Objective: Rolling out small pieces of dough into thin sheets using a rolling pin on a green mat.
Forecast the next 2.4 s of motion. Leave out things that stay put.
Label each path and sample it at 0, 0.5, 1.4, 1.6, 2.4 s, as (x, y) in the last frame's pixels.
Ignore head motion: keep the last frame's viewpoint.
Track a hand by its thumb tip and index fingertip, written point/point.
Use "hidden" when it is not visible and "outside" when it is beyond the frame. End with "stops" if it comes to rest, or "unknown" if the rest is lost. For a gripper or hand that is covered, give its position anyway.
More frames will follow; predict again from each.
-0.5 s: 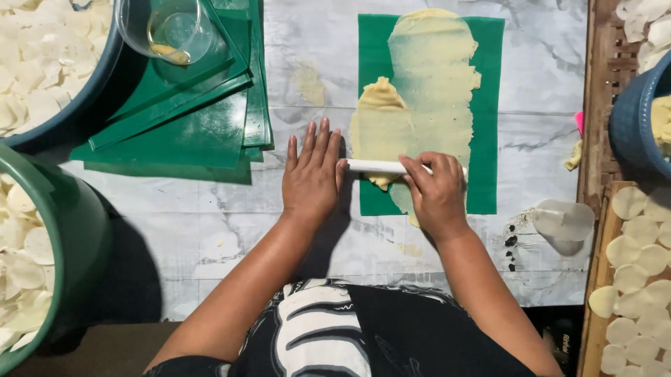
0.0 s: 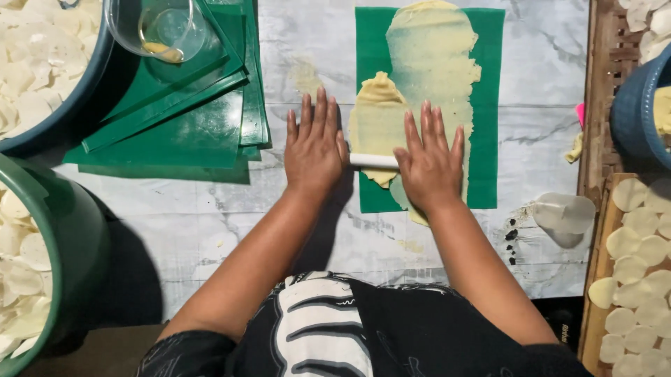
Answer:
white rolling pin: (377, 161) (378, 173) (379, 155) (382, 185) (381, 143)
left hand: (341, 133)/(333, 98) (344, 171)/(331, 139) (344, 129)/(335, 91) (353, 191)/(346, 157) (353, 138)/(336, 102)
right hand: (395, 146)/(408, 113) (400, 164)/(407, 136) (399, 122)/(410, 86) (401, 186)/(413, 151) (401, 140)/(423, 104)

